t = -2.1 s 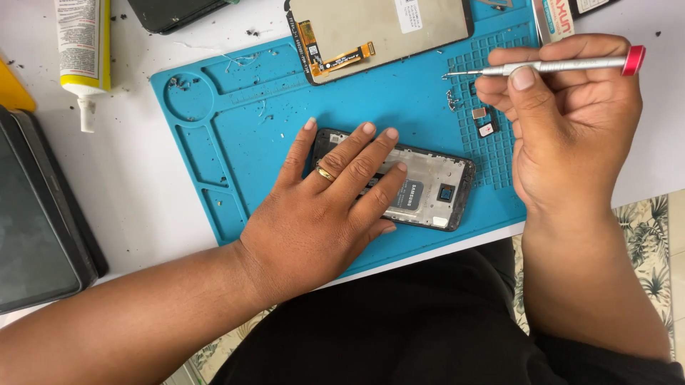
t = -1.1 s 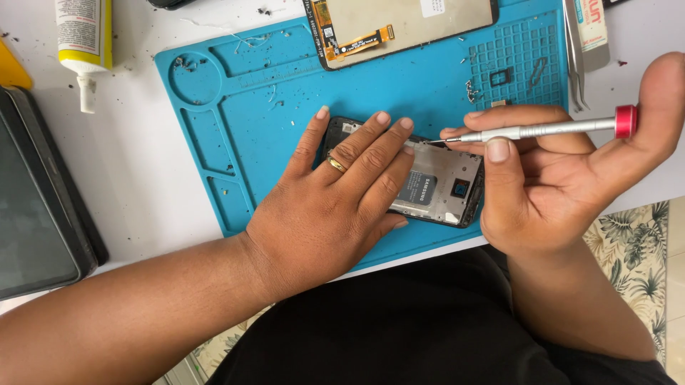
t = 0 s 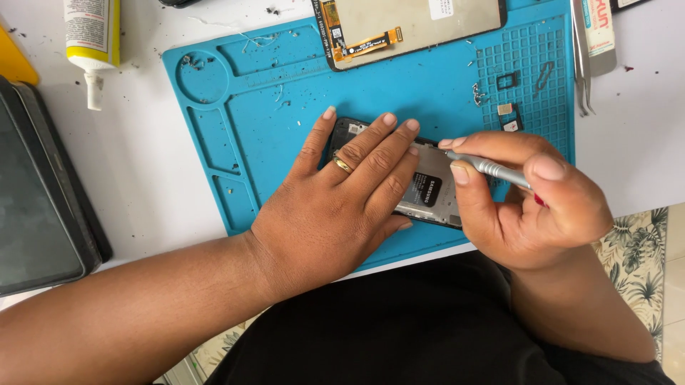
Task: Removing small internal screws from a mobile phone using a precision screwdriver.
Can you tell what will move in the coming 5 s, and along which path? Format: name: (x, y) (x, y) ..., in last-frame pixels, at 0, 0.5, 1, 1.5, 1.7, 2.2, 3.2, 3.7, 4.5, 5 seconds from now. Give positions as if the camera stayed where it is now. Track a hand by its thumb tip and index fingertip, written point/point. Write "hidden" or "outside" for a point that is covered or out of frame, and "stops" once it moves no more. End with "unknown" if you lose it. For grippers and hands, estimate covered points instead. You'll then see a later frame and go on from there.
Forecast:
silver precision screwdriver with red cap: (499, 171) (515, 165) (513, 162) (494, 158) (492, 152) (494, 151) (453, 156) (462, 156) (473, 152) (468, 154)
right hand: (466, 164)/(538, 163) (484, 156)/(568, 154) (483, 157)/(564, 147) (464, 161)/(519, 134) (456, 156)/(515, 128) (464, 155)/(520, 125) (464, 158)/(468, 162) (436, 166)/(472, 153) (466, 165)/(484, 140) (462, 157)/(484, 147)

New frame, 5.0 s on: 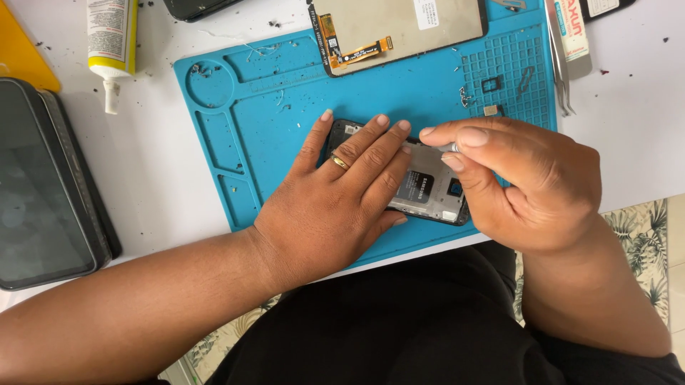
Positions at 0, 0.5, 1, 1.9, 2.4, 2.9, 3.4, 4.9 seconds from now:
silver precision screwdriver with red cap: (453, 147) (460, 143) (452, 146) (621, 140) (506, 196) (502, 184) (489, 180) outside
opened Samsung phone body: (400, 172) (402, 172) (402, 172) (404, 173) (398, 174) (393, 172) (411, 172) (416, 182)
left hand: (406, 216)/(409, 152) (408, 215)/(409, 152) (408, 215)/(410, 152) (407, 218)/(409, 154) (405, 221)/(404, 144) (401, 215)/(383, 140) (422, 229)/(394, 142) (395, 214)/(409, 187)
right hand: (449, 150)/(465, 138) (454, 154)/(470, 127) (442, 152)/(463, 141) (577, 146)/outside (495, 201)/(508, 228) (481, 201)/(476, 191) (467, 192)/(460, 141) outside

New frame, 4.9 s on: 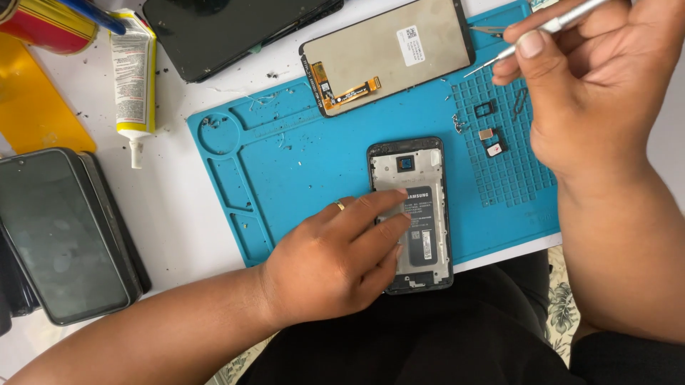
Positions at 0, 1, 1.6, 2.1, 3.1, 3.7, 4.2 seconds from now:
silver precision screwdriver with red cap: (557, 26) (541, 27) (523, 137) (506, 126) (490, 130) (483, 140) (473, 143)
left hand: (394, 246)/(405, 220) (416, 279)/(419, 265) (412, 290)/(423, 254) (409, 292)/(422, 254) stops
right hand: (525, 26)/outside (522, 18)/outside (483, 141)/(601, 94) (470, 131)/(584, 72) (462, 140)/(556, 89) (461, 150)/(545, 99) (447, 150)/(510, 110)

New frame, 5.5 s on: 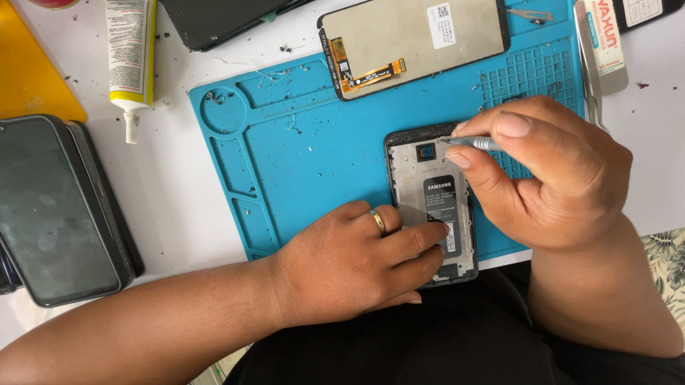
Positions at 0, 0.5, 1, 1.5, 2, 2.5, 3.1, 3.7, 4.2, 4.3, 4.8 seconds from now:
silver precision screwdriver with red cap: (488, 143) (504, 130) (497, 140) (493, 142) (493, 142) (489, 143) (484, 150) (481, 142) (485, 146) (495, 138) (518, 150)
right hand: (455, 153)/(497, 122) (497, 137)/(540, 93) (477, 151)/(522, 114) (460, 148)/(508, 126) (462, 150)/(506, 119) (467, 146)/(503, 116) (463, 154)/(499, 130) (461, 147)/(499, 121) (456, 151)/(497, 129) (468, 147)/(512, 107) (482, 153)/(585, 117)

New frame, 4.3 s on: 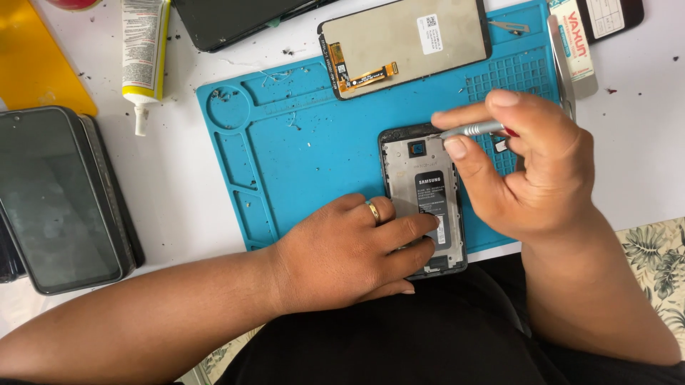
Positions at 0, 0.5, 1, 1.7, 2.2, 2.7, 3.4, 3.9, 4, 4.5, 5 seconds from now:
silver precision screwdriver with red cap: (477, 128) (497, 136) (449, 160) (564, 148) (508, 126) (493, 129) (472, 132) (472, 134) (465, 137) (457, 141) (588, 100)
right hand: (455, 138)/(491, 99) (466, 143)/(548, 99) (482, 143)/(445, 108) (578, 167)/(516, 116) (482, 131)/(565, 71) (465, 132)/(521, 82) (451, 142)/(482, 99) (443, 147)/(485, 119) (443, 153)/(474, 124) (434, 151)/(467, 132) (550, 93)/(536, 96)

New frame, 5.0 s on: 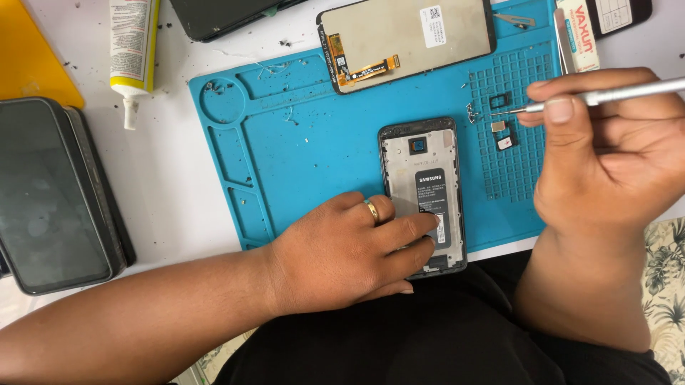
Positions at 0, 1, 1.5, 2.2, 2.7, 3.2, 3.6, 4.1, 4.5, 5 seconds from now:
silver precision screwdriver with red cap: (597, 97) (588, 94) (570, 113) (554, 119) (542, 144) (531, 141) (523, 141) (522, 139) (520, 138) (527, 132)
left hand: (409, 286)/(426, 245) (411, 278)/(428, 232) stops
right hand: (559, 89)/(543, 92) (552, 88)/(674, 50) (535, 118)/(631, 75) (522, 127)/(650, 54) (504, 144)/(643, 100) (494, 141)/(589, 108) (499, 149)/(568, 111) (480, 148)/(566, 110) (502, 147)/(555, 105) (491, 143)/(561, 99)

